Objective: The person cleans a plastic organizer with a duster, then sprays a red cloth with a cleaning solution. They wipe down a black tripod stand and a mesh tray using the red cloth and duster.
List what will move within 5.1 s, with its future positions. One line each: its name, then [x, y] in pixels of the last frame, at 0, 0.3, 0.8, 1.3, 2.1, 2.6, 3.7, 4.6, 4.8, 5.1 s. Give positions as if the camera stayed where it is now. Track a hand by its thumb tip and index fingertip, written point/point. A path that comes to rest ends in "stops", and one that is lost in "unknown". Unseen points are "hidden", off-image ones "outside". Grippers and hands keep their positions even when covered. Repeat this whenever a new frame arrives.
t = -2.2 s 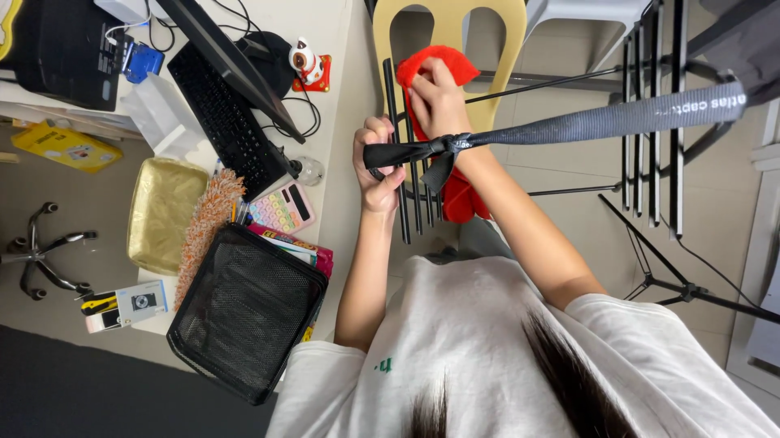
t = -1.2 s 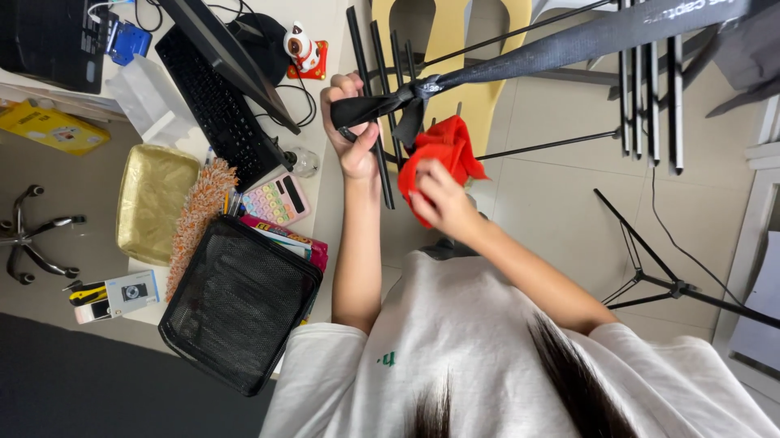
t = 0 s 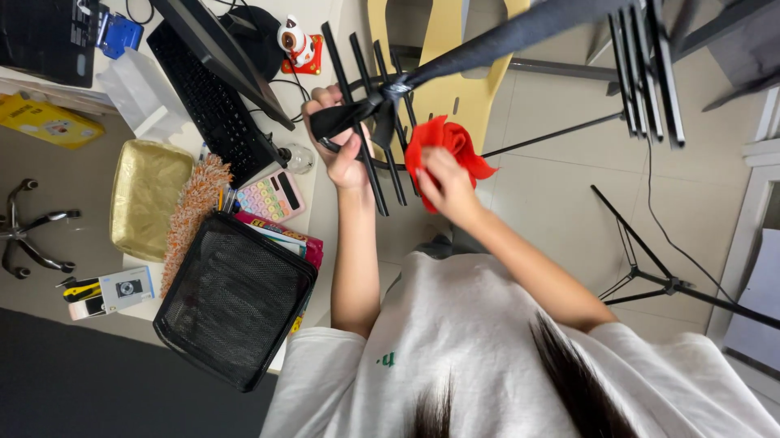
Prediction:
black metal rack with strap: [494, 75] [501, 80] [528, 117] [523, 111] [494, 83] [488, 107] [501, 140] [478, 108] [475, 105] [476, 81]
red cloth: [446, 152] [449, 146] [454, 148] [452, 157] [449, 160] [501, 99] [541, 72] outside [731, 66] [545, 125]
left hand: [354, 139]/[323, 106] [355, 147]/[328, 121] [380, 160]/[351, 137] [375, 169]/[344, 136] [354, 124]/[314, 82] [443, 151]/[414, 126] [427, 59]/[442, 67] [394, 100]/[406, 98] [389, 106]/[403, 103] [396, 110]/[410, 107]
right hand: [420, 172]/[420, 163] [427, 169]/[425, 160] [444, 65]/[444, 58] [424, 93]/[426, 88] [435, 203]/[439, 193] [553, 58]/[535, 30] [570, 32]/[557, 7] outside [761, 65]/[729, 30] [515, 120]/[518, 105]

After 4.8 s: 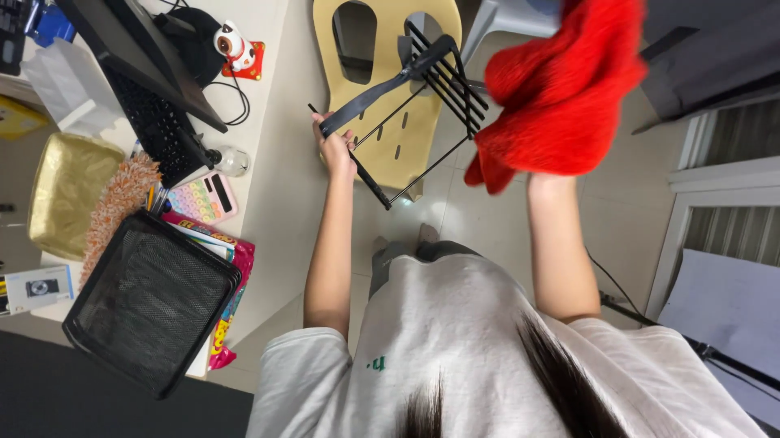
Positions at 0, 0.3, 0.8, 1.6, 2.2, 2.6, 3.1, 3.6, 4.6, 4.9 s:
black metal rack with strap: [400, 119] [396, 97] [382, 100] [376, 115] [399, 151] [402, 170] [392, 165] [402, 172] [399, 145] [378, 123]
red cloth: [563, 97] [437, 140] [382, 166] [352, 189] [340, 154] [345, 146] [334, 165] [321, 129] [343, 181] [352, 206]
left hand: [314, 115]/[332, 113] [318, 118]/[336, 117] [288, 127]/[317, 121] [244, 133]/[277, 129] [263, 144]/[299, 136] [270, 153]/[302, 133] [259, 152]/[291, 127] [263, 151]/[299, 126] [255, 123]/[292, 106] [234, 114]/[274, 103]
right hand: [580, 98]/[563, 67] [409, 134]/[415, 121] [389, 146]/[383, 128] [332, 201]/[330, 169] [316, 165]/[311, 151] [325, 153]/[325, 132] [315, 183]/[315, 166] [296, 130]/[294, 93] [324, 202]/[316, 162] [337, 253]/[335, 220]

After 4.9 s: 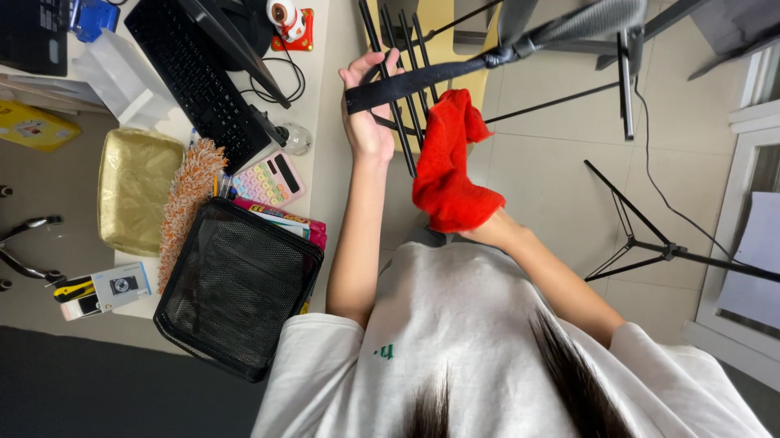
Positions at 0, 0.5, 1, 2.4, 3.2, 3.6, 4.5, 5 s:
black metal rack with strap: [500, 67] [505, 86] [523, 94] [521, 101] [520, 108] [519, 113] [523, 116] [532, 124]
red cloth: [453, 168] [458, 151] [468, 146] [462, 137] [473, 92] [465, 110] [478, 118] [470, 100]
left hand: [341, 73]/[378, 58] [346, 87]/[383, 80] [347, 84]/[386, 86] [347, 97]/[382, 107] [357, 89]/[390, 99] [358, 98]/[389, 112] [356, 96]/[385, 108] [362, 100]/[391, 114]
right hand: [440, 220]/[436, 185] [449, 173]/[438, 153] [446, 157]/[443, 137] [444, 142]/[440, 133] [473, 102]/[471, 83] [452, 113]/[446, 92] [480, 108]/[476, 102] [458, 103]/[454, 90]

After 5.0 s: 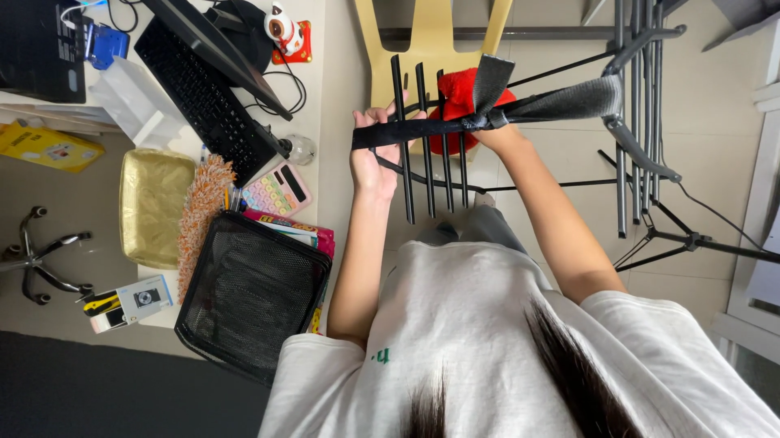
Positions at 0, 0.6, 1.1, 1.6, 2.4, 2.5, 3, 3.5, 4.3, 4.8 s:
black metal rack with strap: [524, 125] [501, 98] [481, 93] [485, 97] [508, 132] [498, 123] [515, 134] [498, 117] [499, 108] [478, 44]
red cloth: [463, 103] [467, 157] [456, 163] [465, 146] [485, 112] [480, 129] [479, 112] [474, 104] [458, 109] [456, 134]
left hand: [354, 114]/[383, 125] [327, 100]/[358, 107] [312, 98]/[343, 105] [311, 108]/[342, 114] [335, 125]/[363, 137] [328, 126]/[354, 137] [341, 138]/[367, 148] [330, 122]/[358, 132] [342, 107]/[369, 119] [329, 54]/[356, 61]
right hand: [451, 108]/[447, 95] [456, 168]/[441, 150] [447, 192]/[438, 172] [457, 142]/[450, 132] [461, 119]/[462, 108] [454, 143]/[451, 126] [458, 103]/[453, 91] [462, 103]/[464, 84] [464, 112]/[460, 100] [457, 147]/[449, 135]

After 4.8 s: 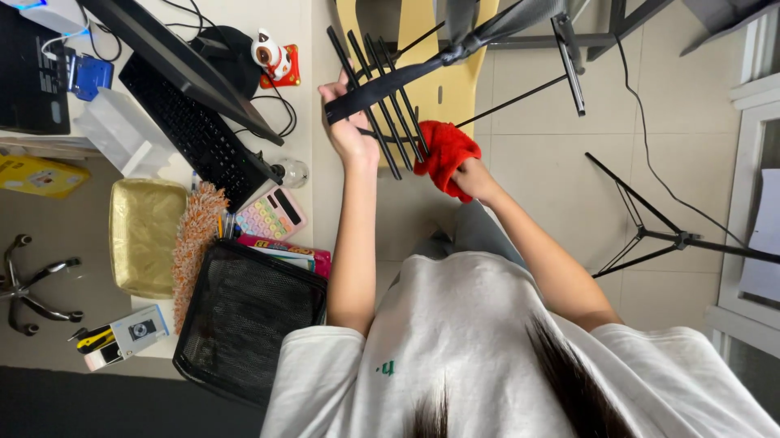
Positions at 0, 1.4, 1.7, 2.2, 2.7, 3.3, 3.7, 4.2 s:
black metal rack with strap: [463, 71] [408, 91] [417, 87] stops
red cloth: [446, 156] [431, 103] [401, 87] [340, 80] [335, 95] [317, 194] [259, 287] [184, 351]
left hand: [317, 88]/[344, 94] [352, 77]/[342, 69] [384, 90]/[360, 54] [308, 113]/[305, 104] [299, 124]/[310, 101] [301, 213]/[304, 191] [233, 331]/[224, 298] [184, 353]/[172, 321]
right hand: [447, 169]/[439, 157] [436, 81]/[425, 83] [408, 59]/[395, 59] [359, 36]/[351, 43] [354, 69]/[341, 67] [324, 190]/[275, 181] [285, 266]/[267, 262] [220, 380]/[124, 368]

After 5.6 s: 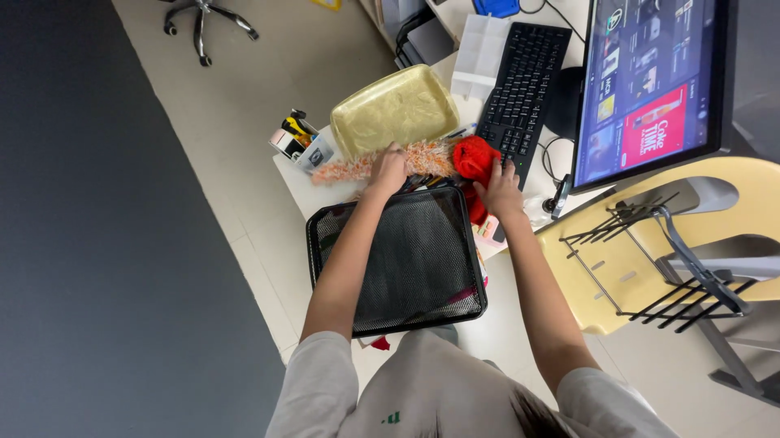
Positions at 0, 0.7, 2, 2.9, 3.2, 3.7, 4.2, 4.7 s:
red cloth: [475, 164] [478, 189] stops
orange and white duster: [384, 163] [468, 177] [439, 327] outside outside outside outside outside
black mesh tray: [397, 260] [397, 260] [409, 248] [490, 362] [494, 411] [521, 432] outside outside
left hand: [402, 165]/[405, 163] [393, 226]/[393, 204] [327, 269]/[339, 254] [398, 361]/[411, 339] outside/[450, 427] outside outside outside
right hand: [474, 184]/[499, 156] [400, 262]/[408, 221] [417, 379]/[421, 363] outside outside outside outside outside

